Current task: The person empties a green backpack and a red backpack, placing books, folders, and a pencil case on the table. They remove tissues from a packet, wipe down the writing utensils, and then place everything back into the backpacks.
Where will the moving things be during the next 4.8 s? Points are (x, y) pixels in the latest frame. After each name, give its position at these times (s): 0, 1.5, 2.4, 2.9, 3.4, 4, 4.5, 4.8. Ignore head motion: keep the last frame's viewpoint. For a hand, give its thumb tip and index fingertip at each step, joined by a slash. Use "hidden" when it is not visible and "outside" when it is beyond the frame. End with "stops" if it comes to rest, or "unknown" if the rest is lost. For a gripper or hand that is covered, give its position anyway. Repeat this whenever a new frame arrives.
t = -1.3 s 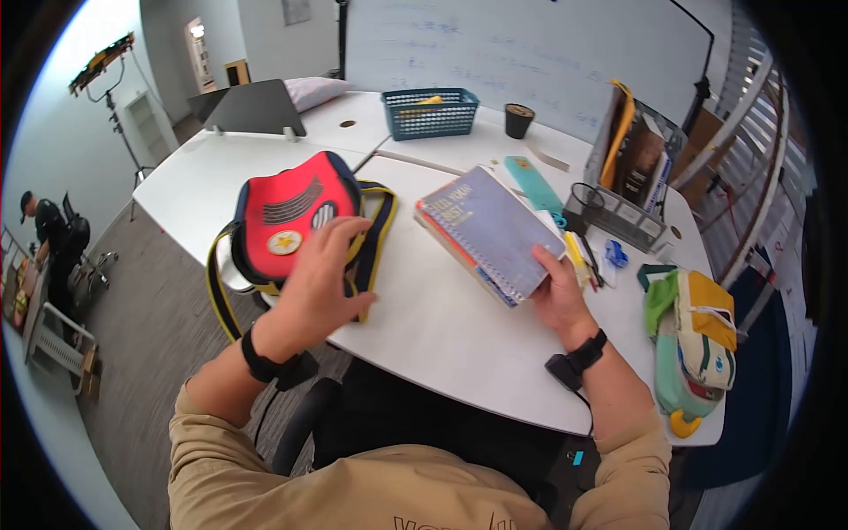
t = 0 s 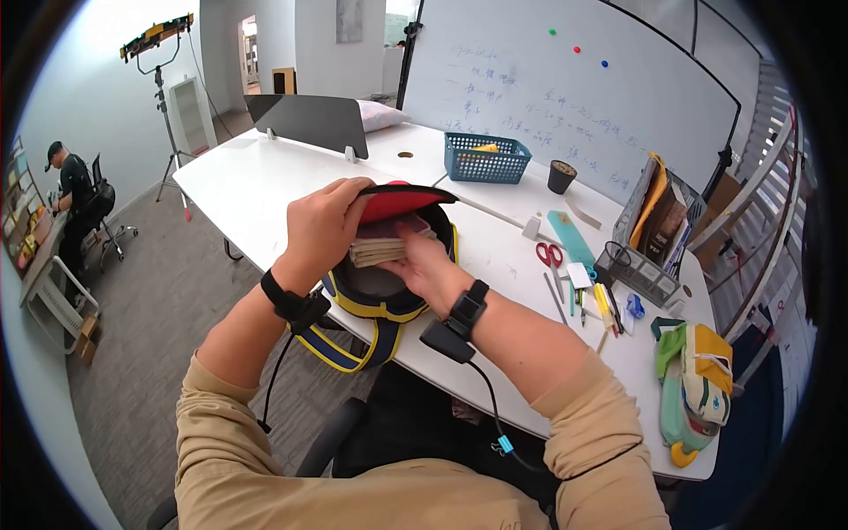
red backpack: (391, 245) (390, 236) (377, 229) stops
black marker: (613, 306) (613, 306) (613, 306) (613, 306) (612, 308) (591, 323) (610, 311) (606, 302)
gray pen: (555, 298) (555, 298) (548, 310) (550, 312) (546, 307) (534, 279) stops
left hand: (364, 197)/(368, 184) (395, 282)/(416, 253) (550, 313)/(561, 310) (547, 306)/(555, 303) (545, 305)/(553, 300) (546, 311)/(576, 294) (557, 359)/(563, 351) (556, 338)/(563, 330)
right hand: (396, 223)/(391, 221) (628, 282)/(621, 283) (644, 297)/(650, 298) (655, 304)/(672, 297) (602, 318)/(608, 303) (591, 323)/(601, 298) (613, 307)/(613, 296) (624, 295)/(613, 296)

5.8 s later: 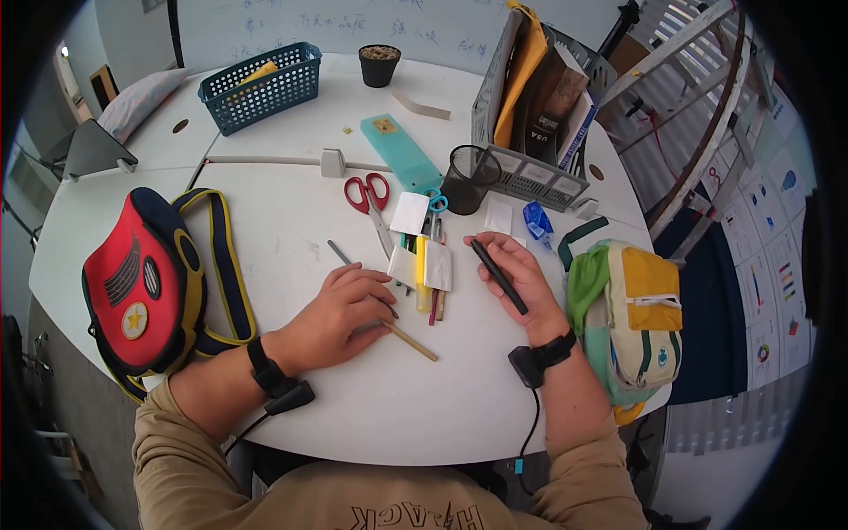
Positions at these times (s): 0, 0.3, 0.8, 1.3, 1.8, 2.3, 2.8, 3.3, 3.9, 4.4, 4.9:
black marker: (500, 277) (488, 286) (442, 276) (503, 324) hidden hidden hidden hidden (662, 292) hidden hidden
yellow highlighter: (421, 268) (421, 268) (422, 266) (475, 246) (666, 288) (666, 308) (662, 315) hidden hidden hidden hidden
right hand: (490, 250)/(479, 238) (472, 265)/(465, 244) (410, 304)/(439, 262) (495, 281)/(476, 260) (667, 304)/(668, 287) (670, 322)/(668, 304) (666, 331)/(668, 297) (653, 295)/(649, 286) (663, 305)/(664, 289) (658, 296)/(652, 291) (658, 305)/(658, 298)

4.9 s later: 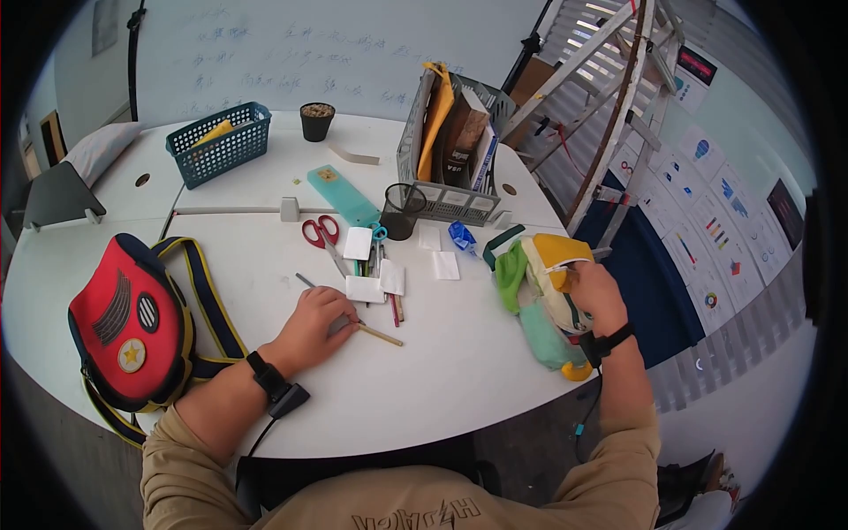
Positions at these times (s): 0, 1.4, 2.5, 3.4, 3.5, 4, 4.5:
folded white tissue: (392, 277) (400, 261) (329, 289) (336, 287) (341, 287) hidden hidden
folded white tissue: (364, 289) (364, 289) (364, 289) (362, 302) (356, 303) (352, 305) (338, 301)
left hand: (352, 328)/(351, 321) (329, 311)/(335, 294) (326, 287)/(326, 280) (331, 285)/(334, 280) (336, 292)/(342, 287) (344, 298)/(349, 293) (333, 289)/(338, 286)
right hand: (575, 275)/(574, 271) (406, 269)/(407, 252) (383, 290)/(386, 268) (376, 296)/(374, 285) (373, 298)/(370, 286) (375, 292)/(374, 275) (375, 274)/(372, 253)

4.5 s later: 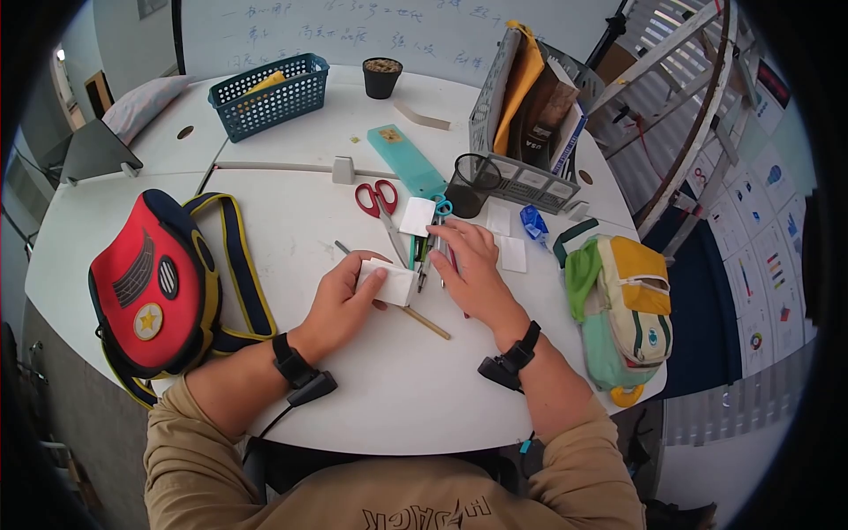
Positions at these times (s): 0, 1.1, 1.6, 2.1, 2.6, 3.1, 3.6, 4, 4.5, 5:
folded white tissue: (417, 216) (397, 284) (390, 276) (390, 278) (384, 283) (382, 307) (386, 309) (385, 311) (386, 312) (363, 268)
folded white tissue: (513, 254) (513, 254) (513, 254) (513, 254) (513, 254) (513, 254) (513, 254) (513, 254) (513, 254) (505, 237)
left hand: (382, 271)/(389, 267) (373, 270)/(386, 261) (388, 284)/(386, 259) (389, 289)/(385, 269) (377, 294)/(375, 276) (377, 321)/(380, 294) (381, 324)/(384, 301) (381, 327)/(382, 302) (381, 327)/(384, 302) (383, 274)/(373, 270)
right hand: (434, 258)/(433, 233) (415, 281)/(419, 257) (408, 284)/(424, 239) (399, 301)/(407, 246) (406, 297)/(402, 272) (394, 321)/(397, 296) (396, 321)/(399, 291) (389, 329)/(401, 264) (385, 331)/(401, 261) (491, 240)/(506, 221)

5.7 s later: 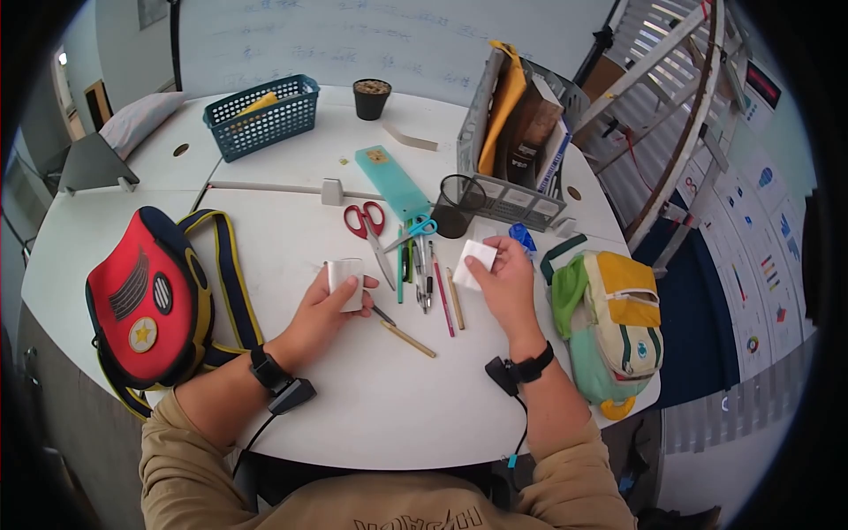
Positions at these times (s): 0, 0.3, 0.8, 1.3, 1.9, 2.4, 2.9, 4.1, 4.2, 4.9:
folded white tissue: (346, 284) (374, 291) hidden hidden hidden hidden hidden hidden hidden hidden
folded white tissue: (474, 264) (376, 324) (375, 317) (376, 316) (370, 312) (362, 303) (355, 296) hidden hidden hidden
folded white tissue: (484, 233) (484, 233) (484, 233) (484, 233) (480, 248) (476, 250) (369, 286) (368, 309) stops
left hand: (354, 276)/(363, 271) (358, 290)/(393, 302) (358, 288)/(401, 307) (379, 307)/(396, 298) (378, 305)/(392, 298) (369, 293)/(381, 288) (365, 299)/(378, 283) (368, 298)/(383, 287) (375, 304)/(385, 288) (387, 322)/(393, 295)
right hand: (468, 259)/(480, 243) (391, 314)/(391, 302) (389, 312)/(388, 302) (384, 326)/(386, 280) (474, 253)/(485, 237) (479, 257)/(487, 256) (373, 311)/(382, 310) (374, 332)/(379, 301) (375, 335)/(378, 303) (373, 344)/(358, 291)

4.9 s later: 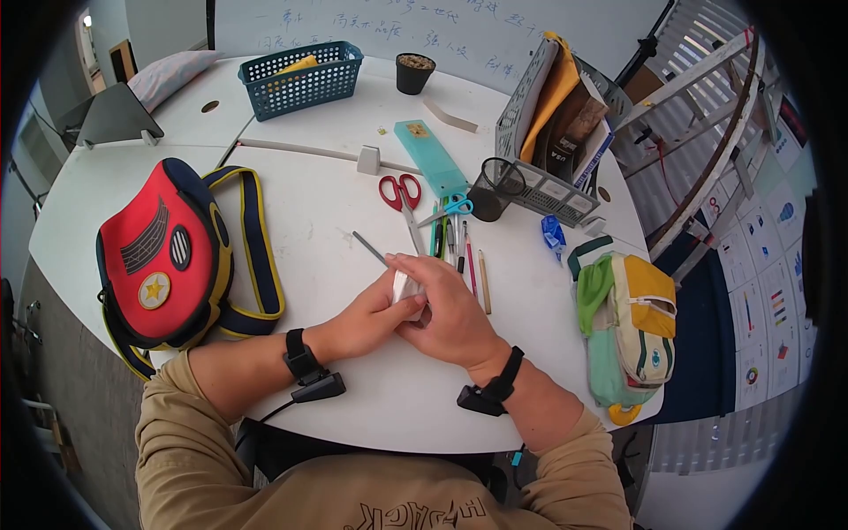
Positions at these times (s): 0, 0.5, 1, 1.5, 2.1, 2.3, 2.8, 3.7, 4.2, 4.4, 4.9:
blue tissue packet: (553, 235) (553, 235) (553, 235) (553, 235) (553, 235) (553, 235) (553, 235) (560, 234) (508, 235) (439, 285) (441, 298)
folded white tissue: (405, 288) (412, 295) (406, 305) (399, 305) (404, 307) (418, 281) (422, 282) (520, 244) stops
left hand: (421, 298)/(427, 271) (400, 265)/(435, 282) (413, 280)/(440, 297) (416, 322)/(431, 311) (407, 330)/(433, 291) (422, 300)/(430, 275) (420, 293)/(425, 282) (403, 275)/(408, 267) (415, 292)/(410, 249) (422, 305)/(422, 246) (418, 296)/(430, 281)
right hand: (403, 320)/(397, 262) (399, 329)/(412, 257) (394, 342)/(409, 260) (396, 341)/(398, 269) (420, 311)/(409, 273) (435, 285)/(433, 259) (440, 290)/(439, 277) (571, 246)/(582, 235) (512, 253)/(515, 239) (452, 297)/(453, 285) (453, 308)/(450, 293)

